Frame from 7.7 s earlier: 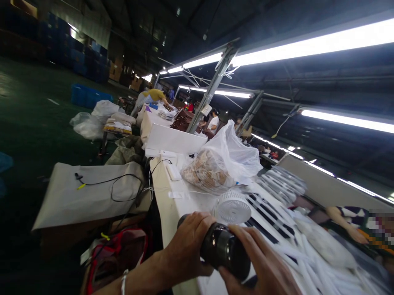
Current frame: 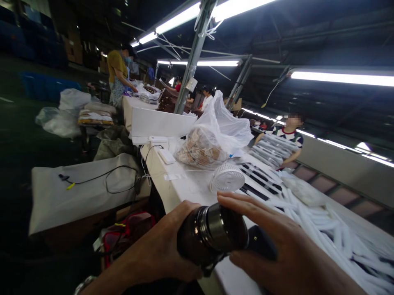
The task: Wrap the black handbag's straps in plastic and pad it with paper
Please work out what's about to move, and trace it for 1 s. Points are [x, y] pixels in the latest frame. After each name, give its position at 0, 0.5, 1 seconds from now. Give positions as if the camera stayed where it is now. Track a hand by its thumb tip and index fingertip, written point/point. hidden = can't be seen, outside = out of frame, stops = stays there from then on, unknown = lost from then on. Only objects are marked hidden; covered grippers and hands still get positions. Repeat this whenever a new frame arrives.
dark metal thermos bottle: [195, 237] [192, 216] [187, 208]
dark round thermos lid: [227, 227] [216, 204] [205, 198]
left hand: [194, 277]/[205, 219] [193, 236]/[198, 202] [186, 230]/[193, 196]
right hand: [241, 245]/[219, 199] [205, 205]/[217, 202] [196, 202]/[202, 190]

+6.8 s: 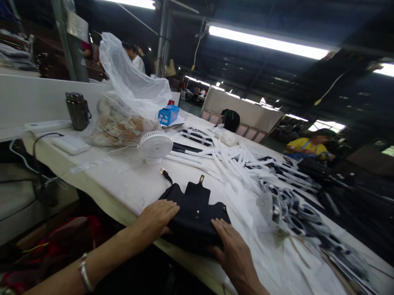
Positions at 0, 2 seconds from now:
left hand: [168, 229]/[181, 211] [196, 215]/[198, 211]
right hand: [219, 245]/[212, 221] [198, 172]/[199, 175]

